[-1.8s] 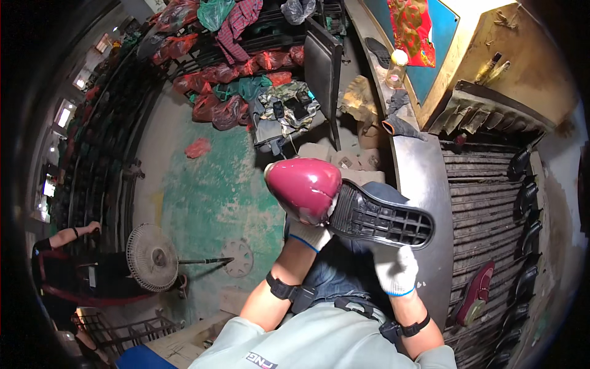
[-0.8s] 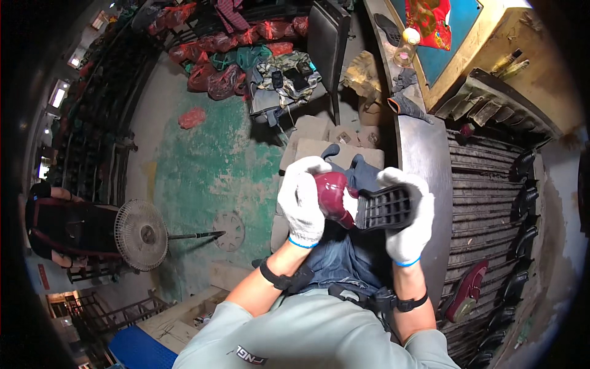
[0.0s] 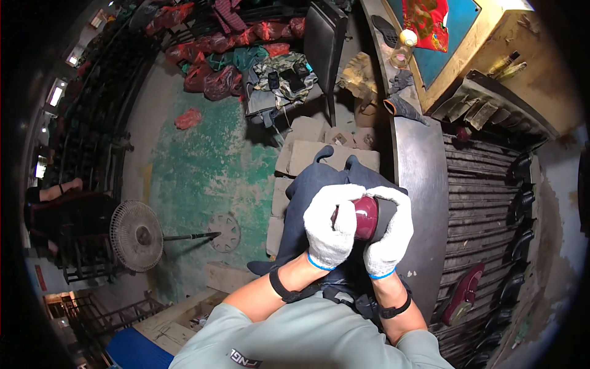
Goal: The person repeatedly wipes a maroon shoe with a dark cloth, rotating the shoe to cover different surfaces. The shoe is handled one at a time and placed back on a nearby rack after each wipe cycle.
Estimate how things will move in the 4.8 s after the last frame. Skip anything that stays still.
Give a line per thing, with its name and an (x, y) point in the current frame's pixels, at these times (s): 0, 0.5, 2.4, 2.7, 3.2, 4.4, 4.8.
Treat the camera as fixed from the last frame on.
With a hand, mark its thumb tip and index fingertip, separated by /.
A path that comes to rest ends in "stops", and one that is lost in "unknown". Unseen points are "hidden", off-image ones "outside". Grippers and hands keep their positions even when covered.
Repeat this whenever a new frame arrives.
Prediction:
maroon loafer: (362, 218) (363, 238) (360, 232) (349, 253) (341, 248) (375, 198) (382, 233)
black rubber sole: (384, 219) (385, 240) (378, 243) (369, 253) (357, 254) (354, 204) (365, 233)
left hand: (347, 201)/(355, 192) (349, 235)/(358, 228) (358, 256)/(370, 242) (340, 241)/(341, 233) (339, 257)/(340, 242) (371, 279)/(378, 249) (342, 215)/(351, 196)
right hand: (388, 213)/(378, 196) (393, 245)/(378, 210) (392, 249)/(379, 228) (378, 264)/(375, 240) (383, 234)/(377, 219) (370, 237)/(396, 196) (401, 234)/(365, 223)

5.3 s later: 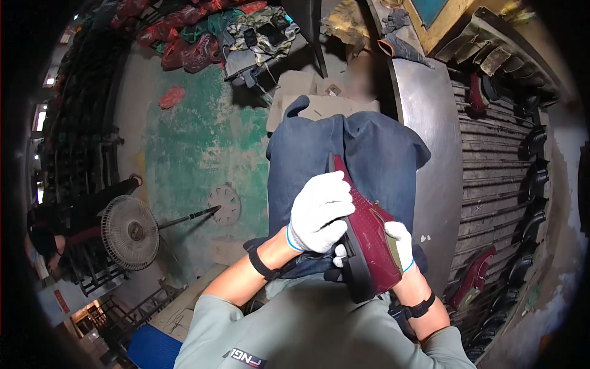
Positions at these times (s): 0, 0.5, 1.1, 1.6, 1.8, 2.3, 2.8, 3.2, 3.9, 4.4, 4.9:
maroon loafer: (371, 235) (379, 233) (373, 233) (369, 203) (370, 200) (366, 178) (349, 186) (375, 156) (369, 185) (368, 175) (400, 149)
black rubber sole: (352, 249) (358, 268) (342, 251) (341, 210) (343, 219) (334, 164) (324, 191) (343, 147) (383, 208) (387, 195) (367, 142)
left hand: (346, 222)/(352, 206) (368, 241)/(358, 230) (361, 171)/(373, 176) (319, 138)/(345, 126) (363, 168)/(348, 127) (363, 176)/(342, 125) (349, 162)/(350, 132) (357, 139)/(364, 120) (366, 208)/(369, 167) (370, 200)/(365, 160) (377, 148)/(359, 104)
right hand: (388, 224)/(344, 225) (387, 215)/(359, 209) (381, 209)/(358, 205) (388, 218)/(366, 193) (378, 229)/(373, 177) (359, 231)/(390, 172) (347, 233)/(379, 179) (357, 218)/(402, 167) (394, 118)/(378, 126) (407, 122)/(378, 124) (384, 213)/(421, 159)

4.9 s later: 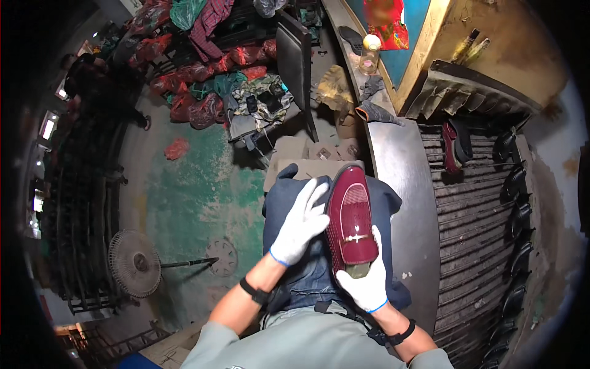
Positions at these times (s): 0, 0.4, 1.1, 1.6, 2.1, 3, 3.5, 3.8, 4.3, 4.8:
maroon loafer: (352, 221) (369, 232) (477, 234) (472, 243) stops
black rubber sole: (328, 212) (344, 230) (464, 251) (455, 252) stops
maroon loafer: (451, 148) (451, 148) (451, 148) (451, 148) (461, 149) (399, 198) (346, 218) (346, 218) (337, 217) (329, 214)
black rubber sole: (464, 141) (464, 141) (464, 141) (437, 148) (343, 232) (337, 195) (317, 175) (313, 175) (307, 176) (298, 177)
left hand: (329, 223)/(319, 184) (377, 208)/(374, 173) (309, 208)/(326, 237) (358, 212)/(360, 186) (331, 221)/(333, 205) (313, 166)/(338, 150) (308, 170)/(336, 154) unknown
right hand: (338, 274)/(371, 228) (355, 280)/(388, 235) (466, 215)/(485, 213) (434, 183)/(439, 175) (451, 164)/(469, 160) (391, 247)/(396, 211) (344, 274)/(371, 226) (344, 274)/(369, 226) (336, 270)/(363, 223) (329, 265)/(353, 218)

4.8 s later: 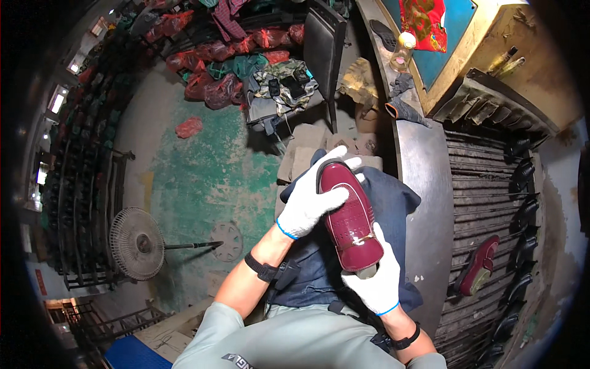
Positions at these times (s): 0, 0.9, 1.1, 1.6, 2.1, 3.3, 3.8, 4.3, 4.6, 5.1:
maroon loafer: (350, 219) (333, 211) (310, 204) (343, 224) (369, 222) (348, 256) (342, 250) (336, 252) (337, 251) (385, 219)
black rubber sole: (323, 175) (393, 229) (397, 223) (378, 226) (393, 227) (368, 253) (362, 246) (355, 258) (356, 260) (366, 218)
left hand: (348, 192)/(342, 152) (294, 178)/(309, 167) (316, 189)/(332, 177) (325, 205)/(342, 192) (354, 203)/(363, 194) (347, 255)/(351, 246) (342, 252)/(347, 243) (334, 275)/(331, 252) (339, 270)/(332, 248) (357, 257)/(362, 223)
right hand: (343, 273)/(375, 226) (387, 263)/(370, 234) (418, 256)/(434, 198) (400, 231)/(379, 198) (405, 220)/(388, 201) (378, 262)/(369, 246) (370, 261)/(367, 240) (383, 206)/(359, 196) (359, 212)/(365, 197) (393, 243)/(367, 226)

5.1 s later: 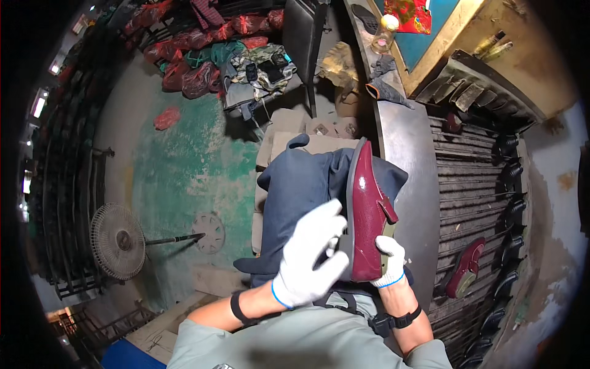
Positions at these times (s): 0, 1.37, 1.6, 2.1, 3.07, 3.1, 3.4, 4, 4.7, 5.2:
maroon loafer: (371, 214) (360, 234) (367, 223) (366, 218) (475, 232) stops
black rubber sole: (349, 214) (339, 241) (351, 233) (346, 243) hidden hidden hidden hidden hidden (462, 231)
dark blue denim cloth: (318, 203) (318, 203) (318, 203) (318, 203) (333, 215) (332, 215) (324, 193) (282, 192) (317, 192) (317, 192)
left hand: (340, 257)/(344, 221) (331, 161)/(336, 186) (336, 178)/(339, 163) (343, 192)/(333, 167) (263, 240)/(262, 237) (263, 243)/(262, 243) (264, 246)/(264, 256) (254, 268)/(253, 263) (300, 206)/(292, 175) (292, 206)/(287, 181)
right hand: (379, 240)/(352, 222) (374, 259)/(351, 236) (380, 245)/(348, 239) (366, 230)/(349, 223) (413, 226)/(430, 212) (402, 227)/(417, 211) (391, 230)/(398, 224) (375, 233)/(390, 212) (358, 189)/(377, 164) (352, 202)/(376, 173)

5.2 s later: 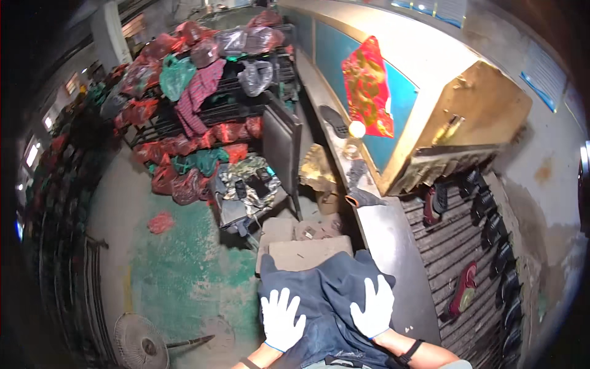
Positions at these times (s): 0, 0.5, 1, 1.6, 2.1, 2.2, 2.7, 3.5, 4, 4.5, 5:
dark blue denim cloth: (327, 304) (327, 304) (327, 304) (327, 304) (327, 304) (327, 304) (327, 304) (326, 318) (325, 316) (325, 315) (349, 303)
left hand: (303, 319)/(296, 300) (299, 313)/(291, 296) (313, 311)/(307, 295) (320, 312)/(314, 296) (316, 297)/(303, 282) (316, 288)/(303, 273) (298, 316)/(282, 298) (273, 334)/(260, 320) (265, 356)/(263, 363) (262, 356)/(256, 352) (348, 312)/(342, 292)
right hand: (354, 307)/(369, 281) (353, 304)/(368, 277) (358, 304)/(371, 278) (361, 302)/(373, 277) (358, 302)/(373, 279) (360, 299)/(374, 278) (375, 306)/(386, 288) (387, 302)/(398, 285) (389, 305)/(390, 308) (414, 276)/(427, 263) (435, 224)/(439, 218)

